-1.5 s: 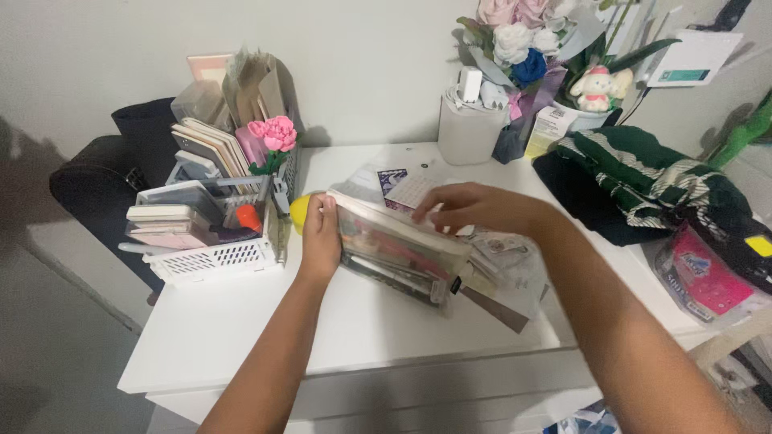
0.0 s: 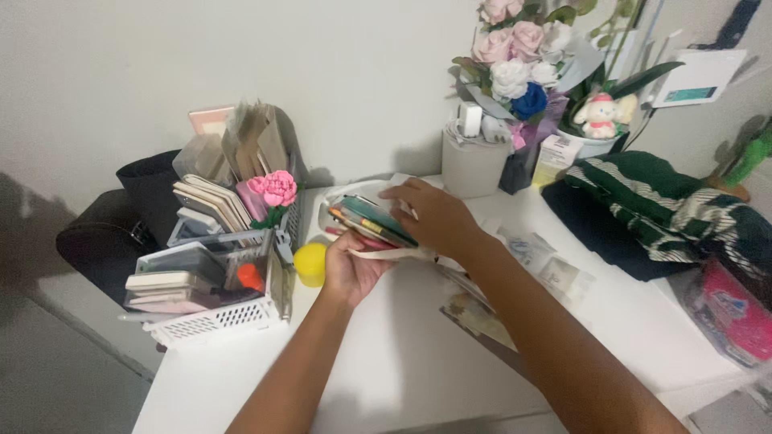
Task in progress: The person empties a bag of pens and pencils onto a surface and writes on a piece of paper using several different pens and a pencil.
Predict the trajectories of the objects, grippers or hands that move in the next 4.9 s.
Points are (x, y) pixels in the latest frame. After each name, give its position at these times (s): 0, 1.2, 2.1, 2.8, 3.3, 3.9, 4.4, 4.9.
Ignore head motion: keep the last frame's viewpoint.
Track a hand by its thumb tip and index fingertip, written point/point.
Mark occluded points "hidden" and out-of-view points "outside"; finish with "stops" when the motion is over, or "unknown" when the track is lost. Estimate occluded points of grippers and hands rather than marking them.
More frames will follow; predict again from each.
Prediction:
translucent white zip pencil pouch: (368, 227) (367, 218) (373, 218) (369, 219) (350, 224) (347, 202) stops
bunch of colored pens and pencils: (372, 221) (365, 216) (369, 217) (366, 217) (352, 224) (347, 204) stops
pile of papers and sticker packets: (519, 277) (519, 277) (519, 277) (519, 277) (519, 277) (519, 277) (492, 250) (505, 254)
left hand: (360, 242)/(385, 221) (362, 249)/(378, 233) (364, 251)/(381, 222) (360, 250)/(379, 219) (328, 220)/(364, 214) (307, 199)/(349, 188) (308, 199)/(344, 190) (314, 202)/(351, 194)
right hand: (396, 213)/(385, 199) (394, 214)/(397, 209) (398, 209)/(400, 204) (400, 208)/(392, 204) (379, 226)/(383, 218) (415, 259)/(425, 215) (354, 250)/(358, 227) (375, 242)/(372, 228)

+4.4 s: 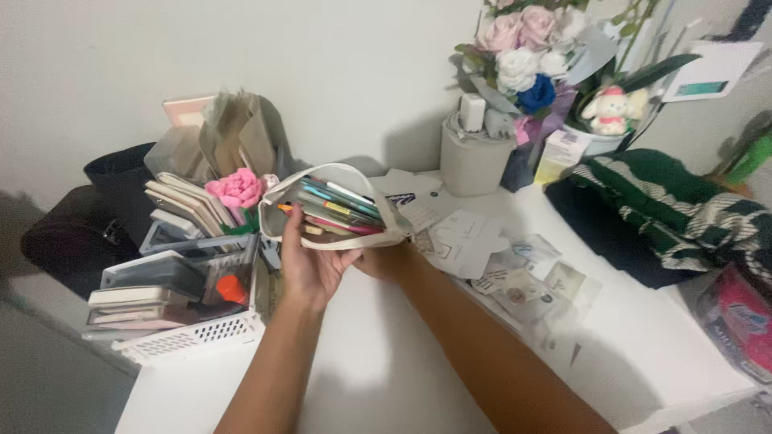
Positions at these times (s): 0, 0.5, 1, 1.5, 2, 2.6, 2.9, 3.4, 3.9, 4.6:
translucent white zip pencil pouch: (333, 210) (338, 213) (351, 226) (373, 240) (353, 239) (362, 231) (363, 239) (364, 236) (349, 232) (354, 229)
bunch of colored pens and pencils: (335, 209) (340, 213) (353, 226) (373, 239) (352, 228) (343, 227) (349, 231) stops
pile of papers and sticker packets: (501, 268) (514, 268) (560, 278) (551, 280) stops
yellow and pink sticky note pack: hidden hidden hidden hidden hidden (348, 220) (393, 225) (360, 314) stops
left hand: (294, 206)/(335, 193) (300, 209)/(342, 198) (319, 218)/(360, 214) (344, 224)/(378, 234) (323, 229)/(359, 226) (325, 231)/(347, 217) (324, 232)/(351, 221) (317, 232)/(343, 220) (325, 244)/(333, 222) (321, 235)/(335, 218)
right hand: (347, 255)/(353, 229) (371, 246)/(367, 231) (417, 268)/(428, 253) (456, 217)/(444, 211) (366, 242)/(376, 243) (377, 208)/(383, 202) (427, 207)/(420, 207) (387, 314)/(381, 297) (363, 227)/(359, 219) (394, 281)/(399, 287)

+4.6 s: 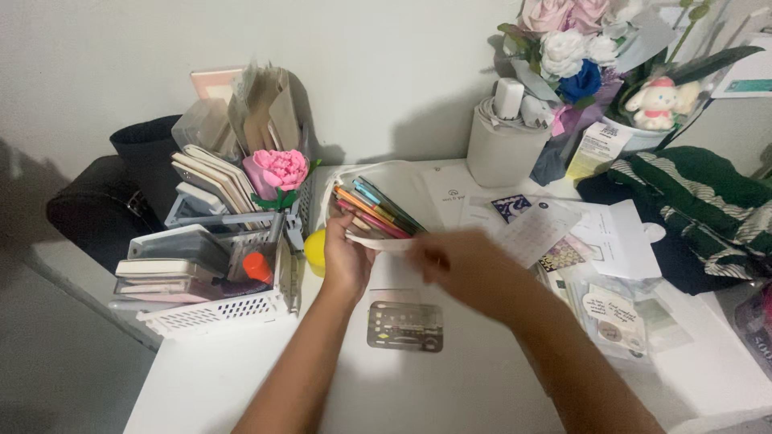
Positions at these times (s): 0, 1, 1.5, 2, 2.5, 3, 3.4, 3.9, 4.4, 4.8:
translucent white zip pencil pouch: (380, 211) (388, 213) (386, 199) (392, 212) (403, 218) (399, 224) (375, 220) (363, 240) (362, 226) (364, 239)
bunch of colored pens and pencils: (376, 210) (380, 209) (371, 203) (379, 208) (376, 211) (388, 234) (424, 224) (479, 211) (441, 261) (433, 273)
left hand: (347, 215)/(361, 198) (348, 213)/(361, 203) (344, 207)/(367, 193) (347, 208)/(373, 190) (315, 209)/(369, 185) (375, 185)/(389, 201) (338, 185)/(336, 188) (325, 191)/(331, 206) (338, 216)/(352, 215) (348, 221)/(368, 221)
right hand: (422, 264)/(426, 271) (401, 292)/(398, 279) (375, 226)/(377, 204) (375, 239)/(393, 190) (370, 247)/(382, 207) (402, 174)/(397, 180) (437, 194)/(435, 193) (488, 178)/(488, 180) (416, 245)/(430, 237) (404, 241)/(434, 217)

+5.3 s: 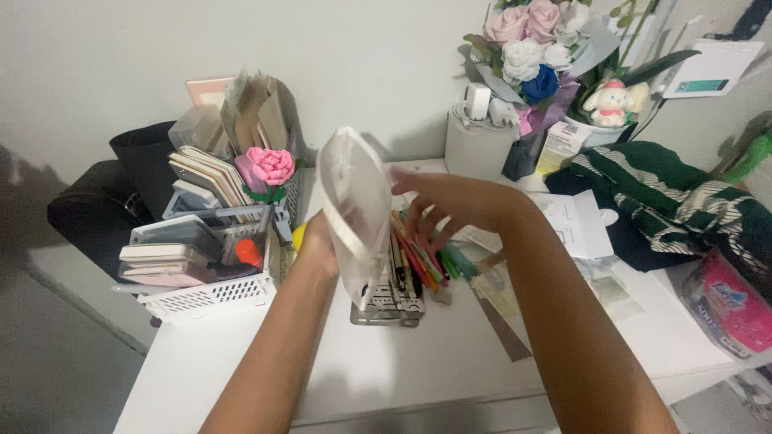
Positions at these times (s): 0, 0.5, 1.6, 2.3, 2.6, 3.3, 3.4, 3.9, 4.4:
translucent white zip pencil pouch: (356, 215) (348, 207) (353, 203) stops
bunch of colored pens and pencils: (422, 259) (422, 259) (429, 241) (415, 226) (412, 229) (419, 242) stops
small pale pink note paper: hidden hidden hidden hidden hidden hidden hidden (143, 260) (169, 261)
left hand: (338, 203)/(358, 200) (341, 198)/(329, 163) (352, 217)/(366, 214) (361, 239)/(373, 237) (364, 247)/(374, 236) (357, 244)/(365, 230) (359, 248)/(363, 238) (358, 248)/(365, 243) (363, 256)/(370, 234)
right hand: (403, 179)/(403, 201) (365, 208)/(366, 199) (387, 248)/(400, 223) (389, 240)/(397, 208) (383, 235)/(394, 204) (364, 201)/(358, 189) (346, 201)/(341, 184) (173, 268)/(151, 256) (213, 253)/(199, 232)

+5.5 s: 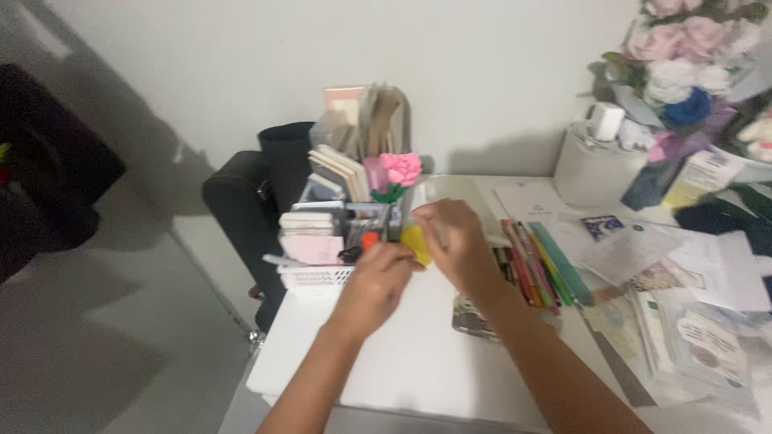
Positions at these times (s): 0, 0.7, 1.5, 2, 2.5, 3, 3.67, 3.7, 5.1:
bunch of colored pens and pencils: (534, 265) (534, 265) (534, 265) (538, 260) (533, 254) (555, 265) stops
small pale pink note paper: (316, 250) (377, 309) (456, 362) (457, 352) (457, 352) (457, 352) (457, 352) (457, 352) (442, 355)
black pencil with white band: hidden hidden hidden hidden hidden (525, 248) (422, 267) (422, 270) (386, 304)
left hand: (402, 278)/(416, 270) (357, 315)/(366, 314) (473, 387)/(475, 365) (463, 296)/(476, 289) (473, 259)/(492, 245) (456, 265)/(466, 263) (447, 269)/(457, 274) (445, 272)/(456, 278) (420, 308)/(403, 317)
right hand: (421, 223)/(418, 214) (398, 275)/(397, 273) (539, 294)/(524, 287) (526, 290)/(534, 277) (492, 273)/(514, 252) (579, 247)/(574, 249) (523, 286)/(505, 277) (518, 293)/(502, 287) (477, 376)/(461, 349)

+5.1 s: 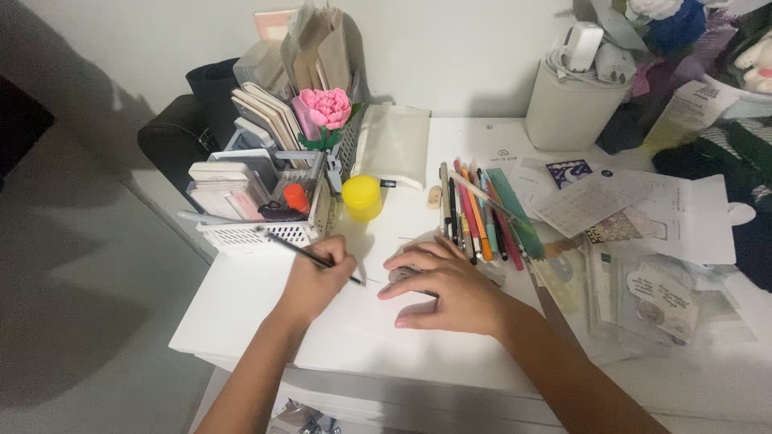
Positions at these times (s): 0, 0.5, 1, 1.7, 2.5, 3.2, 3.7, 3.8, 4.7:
translucent white zip pencil pouch: (393, 145) (393, 145) (398, 130) (426, 161) (469, 156) (457, 162) (409, 131) (388, 134) (428, 155)
black pencil with white band: (314, 257) (364, 212) (359, 206) (418, 144) (425, 57) hidden hidden hidden (437, 110)
left hand: (354, 260)/(332, 269) (345, 225)/(356, 237) (340, 223)/(359, 233) (434, 179)/(429, 160) (437, 84)/(444, 66) (427, 142)/(440, 139) (393, 135)/(394, 125) (387, 143)/(386, 134) (367, 189)/(369, 180)
right hand: (401, 330)/(386, 303) (413, 228)/(408, 223) (416, 165)/(393, 152) (480, 178)/(475, 164) (522, 142)/(509, 126) (528, 104)/(522, 95) (469, 73)/(468, 39) (459, 96)/(461, 61) (458, 143)/(460, 149)

